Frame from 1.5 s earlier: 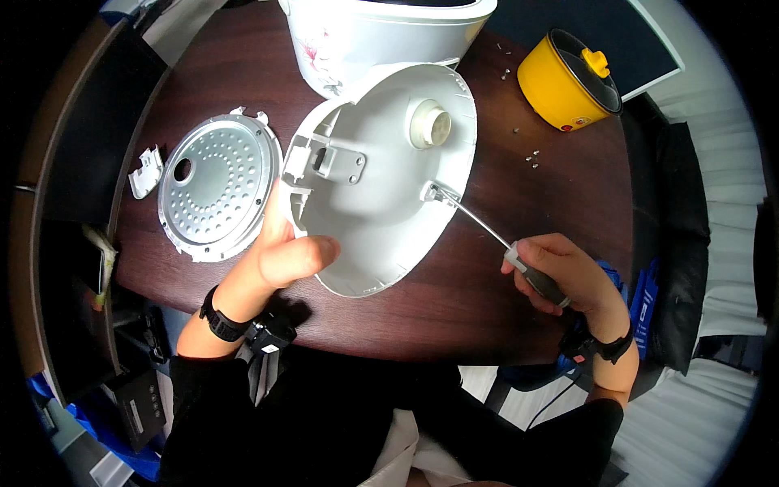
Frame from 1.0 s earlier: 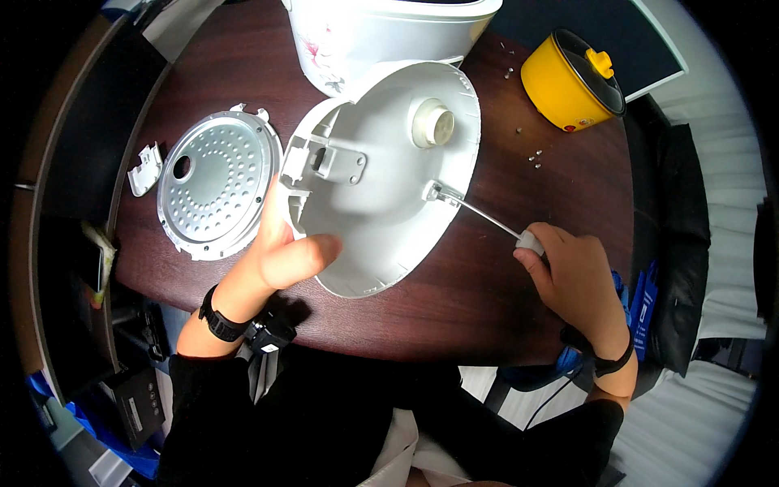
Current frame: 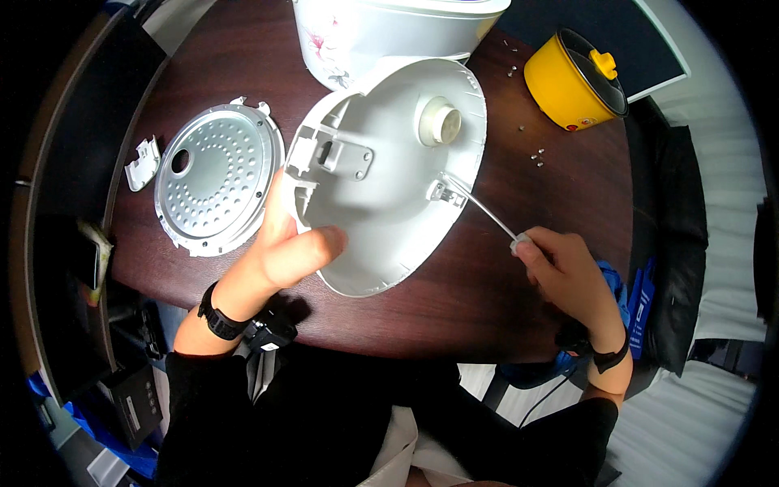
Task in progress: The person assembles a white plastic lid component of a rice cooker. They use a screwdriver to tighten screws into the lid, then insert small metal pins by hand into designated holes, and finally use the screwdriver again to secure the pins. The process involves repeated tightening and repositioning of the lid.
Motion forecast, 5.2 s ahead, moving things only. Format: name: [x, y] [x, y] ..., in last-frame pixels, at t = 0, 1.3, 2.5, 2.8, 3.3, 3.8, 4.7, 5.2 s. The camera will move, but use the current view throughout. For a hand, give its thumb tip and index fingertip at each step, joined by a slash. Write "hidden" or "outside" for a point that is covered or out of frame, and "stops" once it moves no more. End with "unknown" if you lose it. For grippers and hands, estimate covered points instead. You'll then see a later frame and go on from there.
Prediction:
gray-handled screwdriver: [520, 242] [543, 222] [522, 247] [531, 239] [519, 259] [526, 240] [518, 254] [504, 270]
left hand: [328, 239]/[352, 164] [332, 251]/[364, 169] [331, 240]/[360, 163] [325, 248]/[355, 168] [328, 248]/[359, 171] [342, 233]/[358, 148] [336, 254]/[362, 186] [340, 252]/[367, 176]
right hand: [516, 249]/[518, 255] [547, 238]/[551, 213] [517, 257]/[524, 247] [523, 251]/[535, 243] [525, 242]/[514, 280] [523, 247]/[531, 250] [518, 250]/[514, 269] [514, 253]/[495, 292]

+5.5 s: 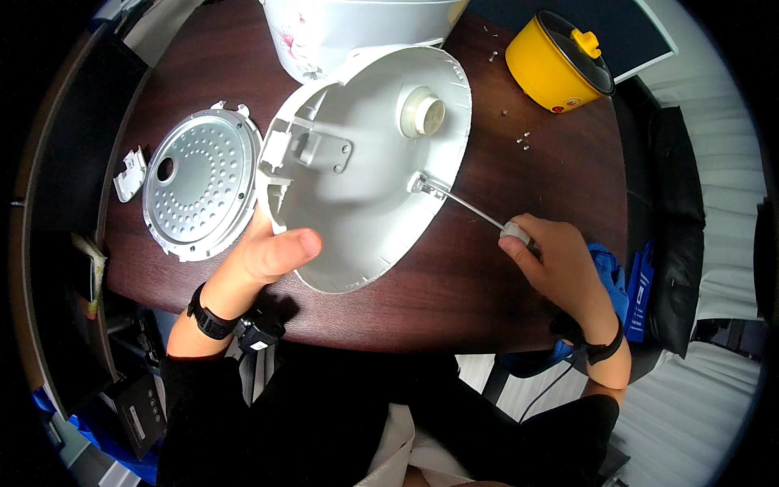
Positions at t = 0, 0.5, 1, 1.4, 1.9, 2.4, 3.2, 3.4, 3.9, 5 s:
white plastic rice cooker lid: [365, 169] [361, 171] [362, 170] [364, 175] [370, 174] [370, 178] [367, 174] [368, 176] [365, 179] [358, 196]
gray-handled screwdriver: [510, 231] [494, 254] [511, 231] [507, 234] [503, 244] [521, 231] [516, 229] [516, 231] [508, 243] [488, 255]
left hand: [313, 240]/[344, 164] [309, 245]/[338, 171] [307, 230]/[342, 158] [311, 253]/[334, 180] [321, 245]/[350, 151] [315, 241]/[341, 169] [320, 257]/[338, 186] [320, 258]/[337, 188] [310, 260]/[322, 197] [179, 184]/[332, 122]
right hand: [504, 240]/[512, 234] [499, 240]/[486, 277] [504, 240]/[515, 229] [501, 243]/[507, 241] [506, 244]/[503, 249] [510, 250]/[523, 220] [509, 246]/[520, 220] [509, 249]/[520, 223] [498, 257]/[512, 246] [490, 244]/[486, 280]

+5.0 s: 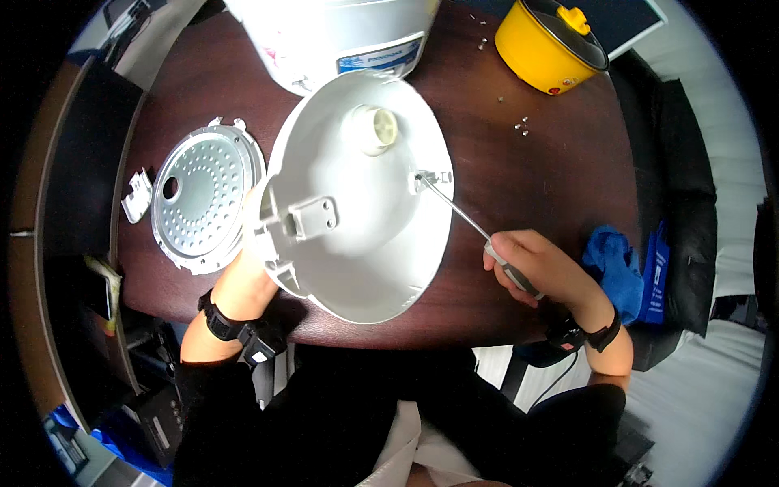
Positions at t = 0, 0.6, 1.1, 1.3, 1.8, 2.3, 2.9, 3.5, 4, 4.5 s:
white plastic rice cooker lid: [353, 197] [383, 201] [371, 222] [352, 212] [341, 215] [346, 229] [355, 227] [351, 225] [330, 221] [309, 179]
gray-handled screwdriver: [493, 245] [484, 233] [526, 221] [531, 222] [513, 222] [497, 236] [509, 232] [499, 241] [515, 251] [526, 216]
left hand: [179, 202]/[321, 127] [241, 191]/[353, 146] [278, 198]/[362, 160] [286, 206]/[361, 170] [294, 224]/[356, 186] [308, 240]/[356, 208] [331, 195]/[354, 161] [285, 223]/[347, 164] [220, 279]/[329, 151] [302, 302]/[316, 151]
right hand: [494, 234]/[493, 270] [486, 231]/[489, 260] [516, 227]/[529, 249] [520, 231]/[536, 245] [502, 238]/[523, 235] [479, 258]/[504, 225] [488, 262]/[518, 219] [478, 272]/[509, 225] [495, 290]/[542, 228] [499, 249]/[546, 195]

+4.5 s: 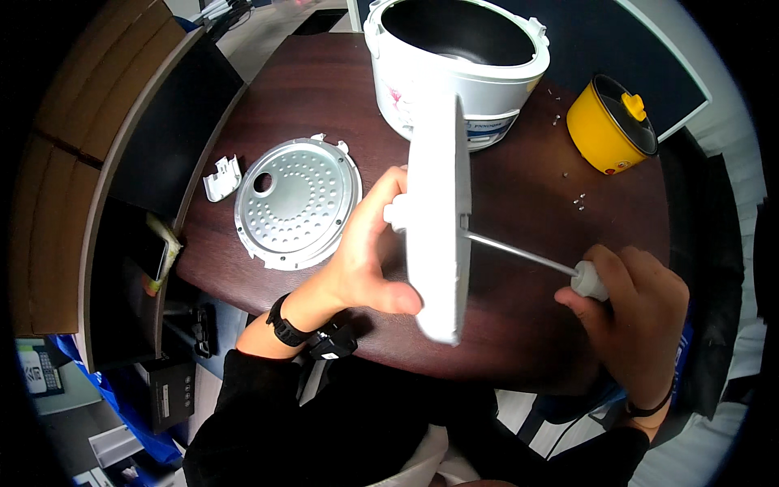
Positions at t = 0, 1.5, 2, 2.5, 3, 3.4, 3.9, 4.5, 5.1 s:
white plastic rice cooker lid: [436, 217] hidden hidden hidden hidden hidden hidden hidden [441, 250]
gray-handled screwdriver: [578, 275] [542, 282] [554, 282] [564, 293] [564, 297] [567, 303] [569, 301] [566, 302] [542, 314]
right hand: [555, 297]/[594, 261] [527, 306]/[556, 273] [538, 312]/[567, 272] [544, 315]/[580, 288] [544, 320]/[580, 286] [547, 326]/[582, 289] [550, 324]/[586, 288] [547, 325]/[584, 289] [525, 340]/[549, 327]

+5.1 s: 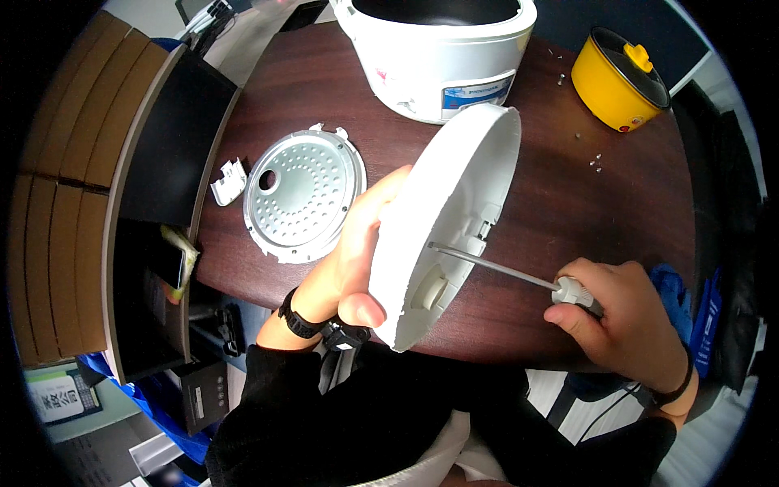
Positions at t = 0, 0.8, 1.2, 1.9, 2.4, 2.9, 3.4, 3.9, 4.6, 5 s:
white plastic rice cooker lid: [442, 226] [418, 195] [404, 191] [427, 216] [445, 237] [433, 231] [425, 217] [411, 198] [416, 196] [412, 202]
gray-handled screwdriver: [560, 289] [525, 307] [527, 306] [565, 262] [583, 277] [558, 277] [541, 275] [542, 286] [539, 298] [589, 252]
left hand: [367, 340]/[435, 195] [340, 306]/[406, 195] [331, 338]/[402, 216] [321, 333]/[393, 214] [327, 342]/[398, 221] [323, 342]/[394, 221] [324, 347]/[394, 224] [336, 339]/[405, 241] [323, 319]/[402, 211] [260, 269]/[375, 201]
right hand: [541, 318]/[570, 302] [523, 297]/[524, 352] [532, 326]/[545, 323] [566, 290]/[579, 242] [583, 302]/[594, 252] [550, 299]/[564, 259] [536, 296]/[546, 279] [540, 305]/[561, 313] [537, 304]/[562, 340] [589, 271]/[590, 276]

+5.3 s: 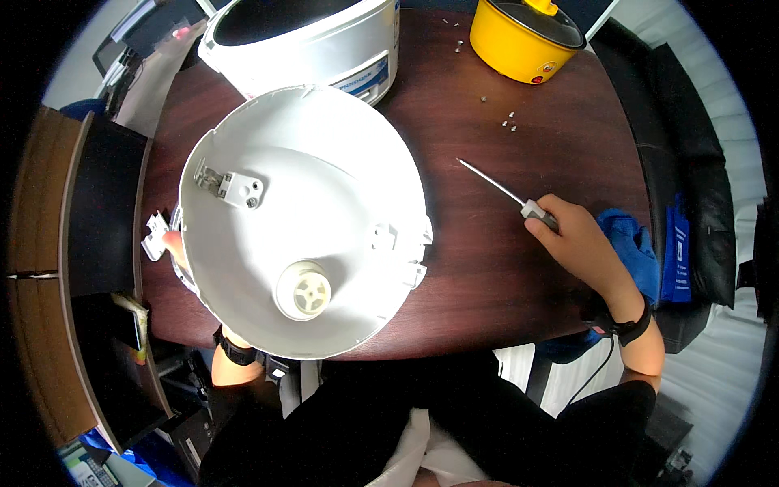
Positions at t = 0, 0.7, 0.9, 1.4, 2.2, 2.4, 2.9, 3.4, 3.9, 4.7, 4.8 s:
white plastic rice cooker lid: [306, 222] [310, 220] [310, 219] [306, 222] [309, 230] [310, 232] [319, 233] [306, 246] stops
gray-handled screwdriver: [528, 208] [511, 196] [511, 196] [511, 196] hidden hidden hidden hidden hidden hidden hidden
small metal screw: [512, 128] [512, 128] [511, 127] [464, 134] [287, 184] [284, 184] [283, 195] hidden hidden [255, 216] [255, 216]
left hand: [153, 275]/[229, 211] [163, 249]/[232, 188] [168, 234]/[239, 171] [174, 204]/[276, 133] [188, 207]/[312, 142] [190, 208]/[315, 145] [206, 211]/[331, 163] [205, 248]/[337, 162] [207, 251]/[338, 160] [206, 239]/[343, 170] [205, 238]/[343, 171]
right hand: [530, 221]/[538, 219] [524, 155]/[531, 144] [514, 130]/[520, 124] [521, 132]/[528, 129] [320, 178]/[308, 170] [316, 178]/[304, 170] [315, 194]/[313, 182] [313, 197]/[315, 182] [314, 198]/[304, 184] [322, 196]/[312, 183] [323, 196]/[313, 184]

